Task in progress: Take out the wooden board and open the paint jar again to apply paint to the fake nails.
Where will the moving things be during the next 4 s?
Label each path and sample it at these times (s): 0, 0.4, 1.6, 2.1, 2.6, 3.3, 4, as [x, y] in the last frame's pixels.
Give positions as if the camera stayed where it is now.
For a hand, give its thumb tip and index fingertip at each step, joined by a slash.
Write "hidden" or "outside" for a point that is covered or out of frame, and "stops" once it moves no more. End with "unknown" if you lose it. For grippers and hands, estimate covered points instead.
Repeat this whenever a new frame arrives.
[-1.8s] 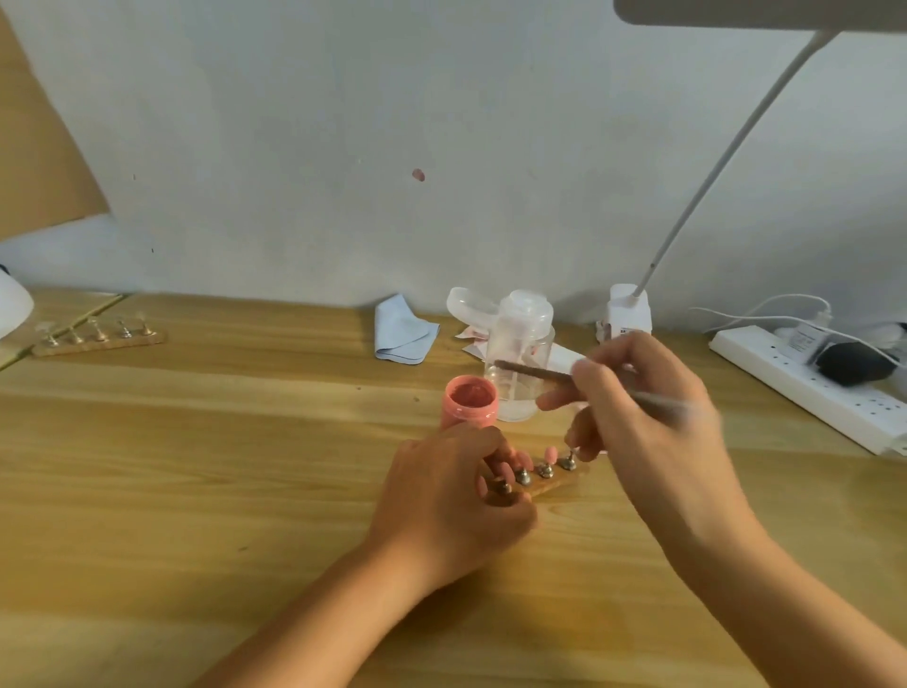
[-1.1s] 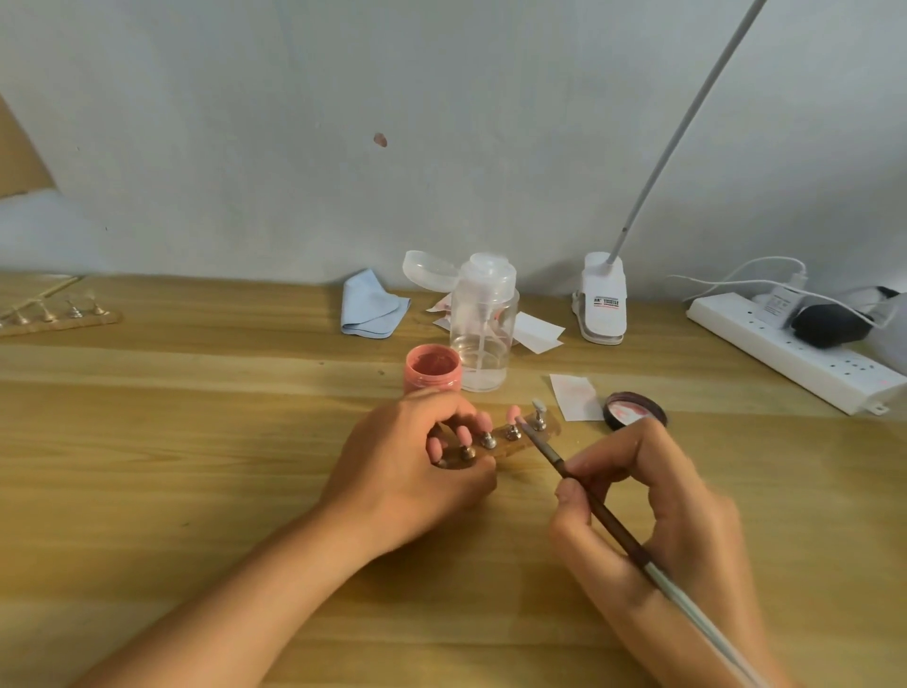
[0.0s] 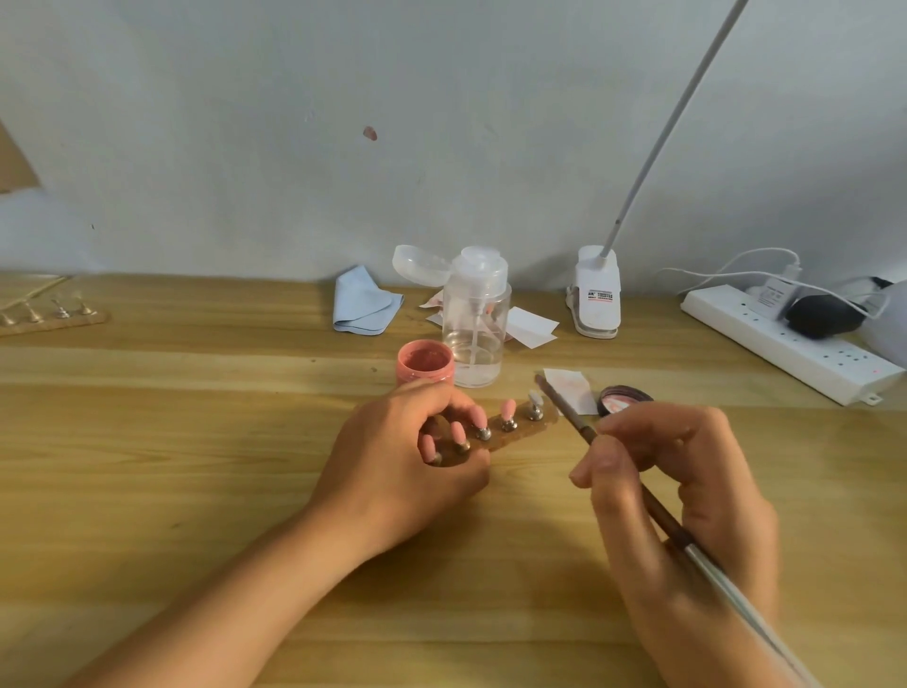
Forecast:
thin nail brush: [677, 535] [680, 556] [659, 569] [678, 546] [677, 544] [493, 311] [663, 418]
left hand: [486, 460]/[490, 426] [484, 449]/[493, 426] [482, 449]/[499, 426] [478, 443]/[500, 417] [483, 450]/[499, 424] [478, 461]/[468, 436] [476, 460]/[475, 437]
right hand: [594, 455]/[606, 434] [576, 485]/[604, 490] [567, 500]/[580, 493] [598, 486]/[614, 475] [602, 480]/[617, 468] [458, 311]/[469, 324] [616, 389]/[599, 381]

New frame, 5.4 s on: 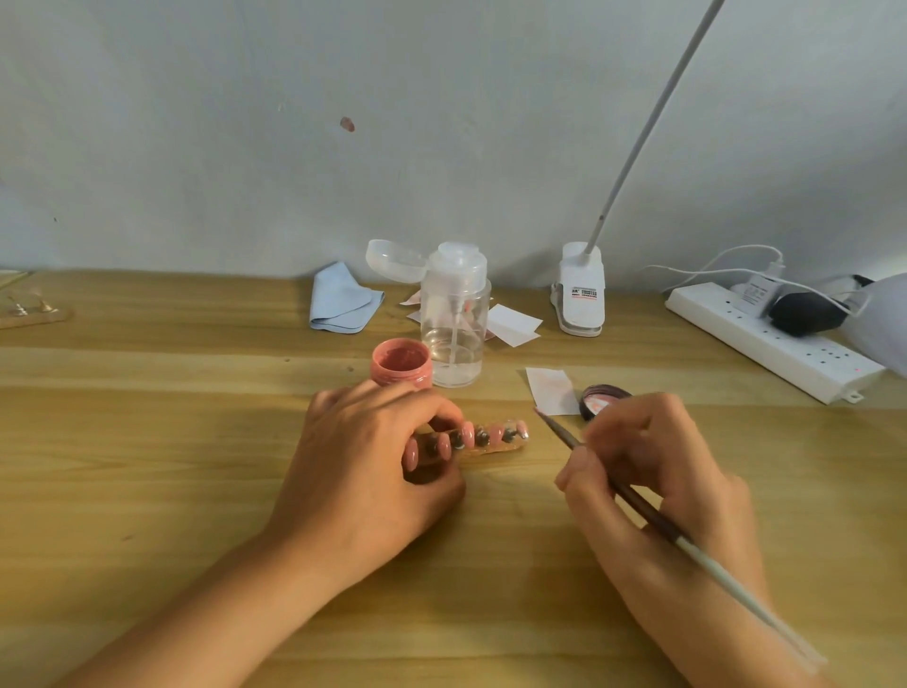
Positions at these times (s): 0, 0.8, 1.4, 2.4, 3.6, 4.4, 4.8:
wooden stand with pink fake nails: [465, 444] [463, 447] [462, 447] [444, 455] [455, 444] stops
thin nail brush: [677, 536] [668, 523] [684, 533] [441, 331] [668, 493] [675, 492] [675, 489]
left hand: [458, 465]/[467, 444] [461, 465]/[468, 444] [462, 466]/[473, 448] [458, 459]/[445, 437] [462, 459]/[470, 438] stops
right hand: [566, 465]/[588, 448] [565, 461]/[590, 460] [575, 462]/[599, 461] [410, 336]/[420, 345] [557, 437]/[581, 452] [576, 442]/[588, 452] [575, 437]/[588, 452]

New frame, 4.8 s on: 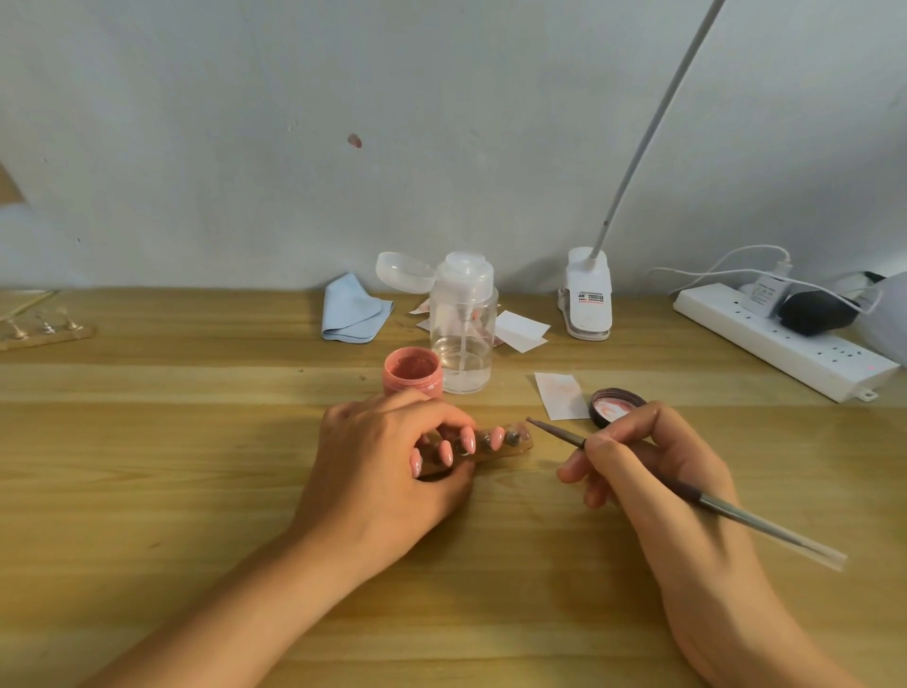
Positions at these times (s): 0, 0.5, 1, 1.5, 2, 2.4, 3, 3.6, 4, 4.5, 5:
wooden stand with pink fake nails: [468, 451] [469, 452] [470, 450] [470, 450] [470, 449] [468, 449] [451, 456] [446, 457] [435, 461] [431, 459] [438, 454]
thin nail brush: [686, 491] [691, 492] [672, 511] [670, 510] [685, 503] [689, 507] [670, 512] [486, 312] [463, 338] [648, 437] [645, 439]
left hand: [478, 465]/[484, 441] [479, 463]/[488, 438] [478, 463]/[487, 436] [479, 463]/[486, 441] [479, 464]/[488, 445] [479, 465]/[486, 445] [471, 470]/[454, 456] [462, 459]/[440, 443] [442, 475]/[438, 453] [410, 480]/[424, 452] [417, 479]/[424, 453]
right hand: [585, 440]/[598, 455] [588, 447]/[602, 460] [557, 451]/[577, 455] [570, 469]/[575, 456] [566, 447]/[591, 460] [585, 469]/[592, 465] [561, 443]/[578, 439] [451, 323]/[451, 335] [438, 349]/[441, 356] [596, 417]/[589, 420] [557, 419]/[569, 427]

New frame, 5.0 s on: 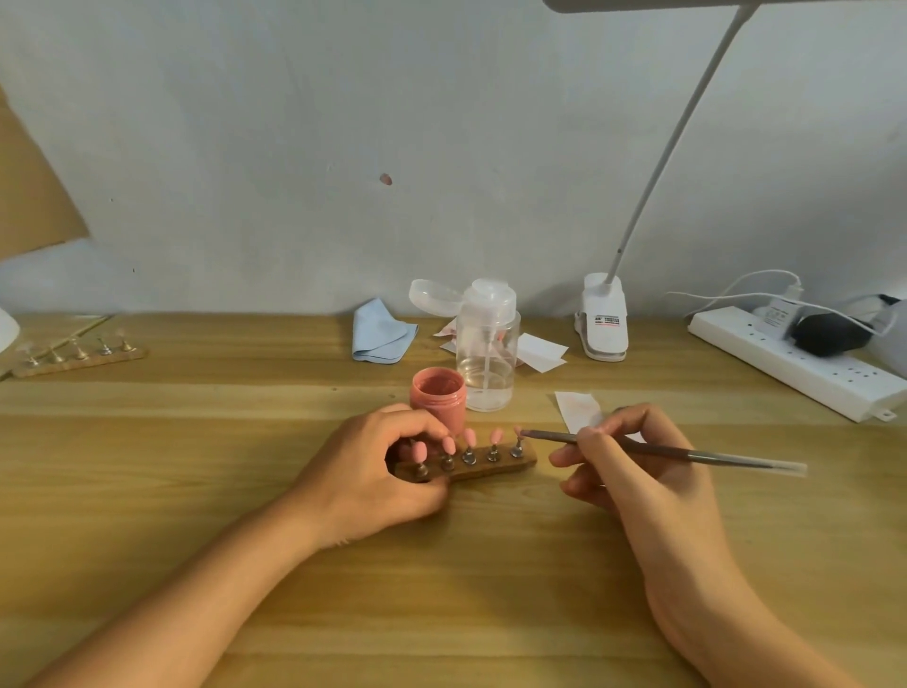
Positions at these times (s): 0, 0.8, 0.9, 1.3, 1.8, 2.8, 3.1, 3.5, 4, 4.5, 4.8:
thin nail brush: [663, 451] [674, 463] [660, 471] [687, 480] [684, 479] [692, 477] [674, 496] [665, 496] [663, 500] [666, 498] [671, 499]
right hand: [580, 433]/[591, 440] [588, 423]/[585, 415] [572, 427]/[569, 432] [586, 445]/[592, 450] [580, 441]/[593, 455] [595, 446]/[594, 451] [571, 454]/[580, 449] [554, 448]/[570, 454] [553, 453]/[572, 459] [562, 457]/[572, 460] [567, 466]/[573, 461]

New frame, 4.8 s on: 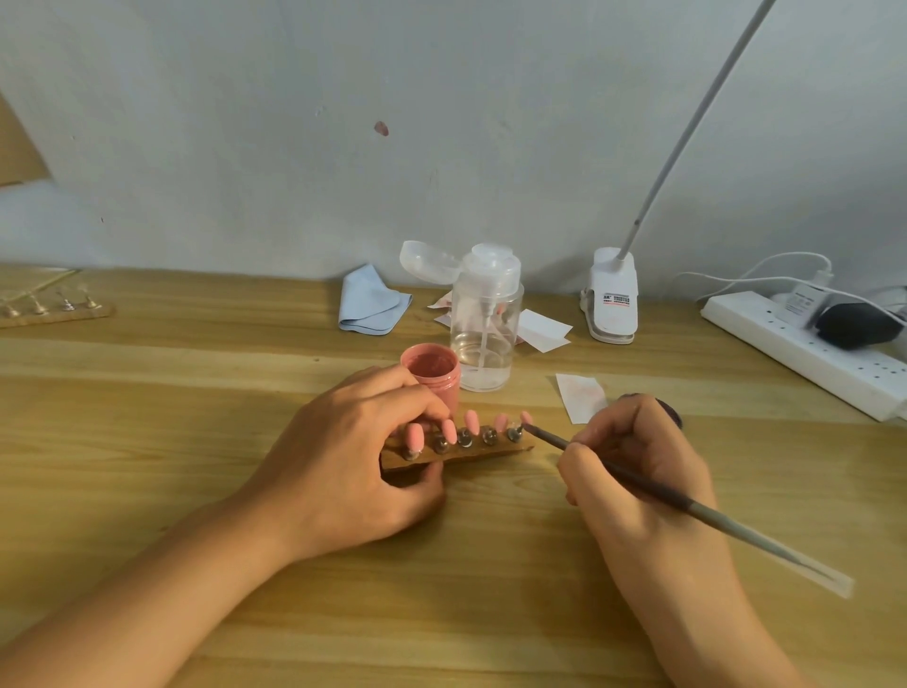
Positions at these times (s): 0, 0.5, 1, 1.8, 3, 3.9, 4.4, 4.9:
thin nail brush: [687, 504] [711, 498] [705, 484] [714, 488] [737, 487] [741, 500] [719, 500] [731, 511]
left hand: [440, 469]/[451, 447] [442, 470]/[451, 446] [440, 471]/[452, 446] [443, 473]/[454, 447] [441, 459]/[471, 431] [445, 456]/[470, 429] stops
right hand: [569, 460]/[576, 454] [586, 450]/[594, 452] [585, 442]/[600, 447] [583, 440]/[603, 440] [605, 401]/[622, 431] [610, 418]/[619, 435] [592, 418]/[605, 434] [594, 422]/[611, 440]

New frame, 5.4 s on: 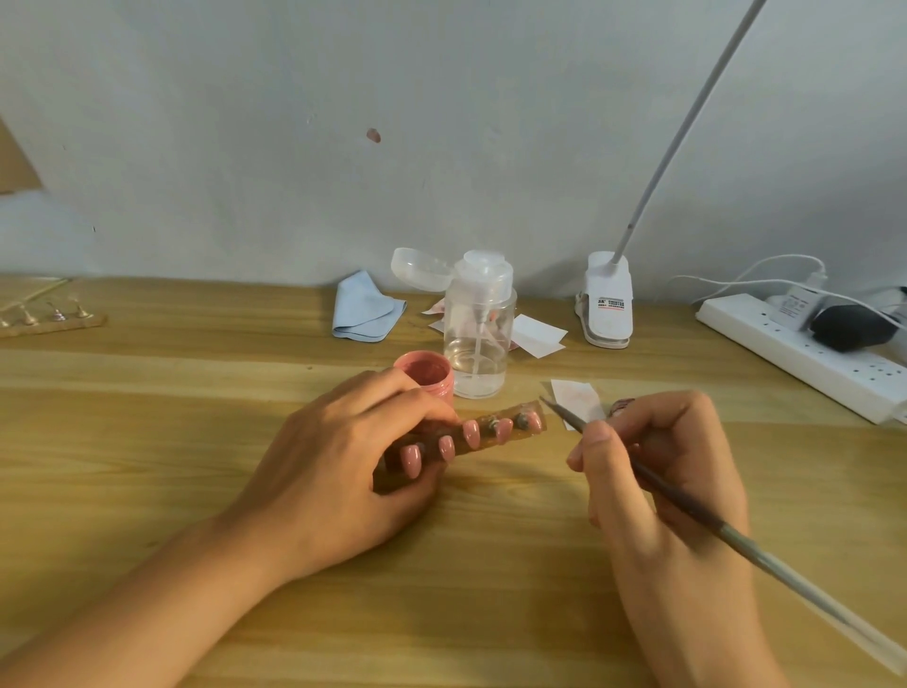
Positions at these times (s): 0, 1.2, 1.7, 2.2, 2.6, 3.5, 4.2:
wooden stand with pink fake nails: [463, 440] [473, 444] [438, 461] [434, 464] [431, 464] [439, 454] [440, 455]
thin nail brush: [720, 528] [696, 535] [655, 498] [494, 355] [485, 354] [642, 516] [642, 510]
left hand: [439, 455]/[461, 429] [448, 471]/[454, 437] [407, 489]/[414, 458] [398, 486]/[412, 458] [397, 486]/[407, 460] [408, 476]/[424, 452] [406, 476]/[426, 451]
right hand: [591, 425]/[608, 442] [583, 444]/[589, 428] [589, 447]/[603, 428] [468, 331]/[476, 358] [463, 329]/[473, 355] [563, 464]/[572, 470] [573, 457]/[576, 477]

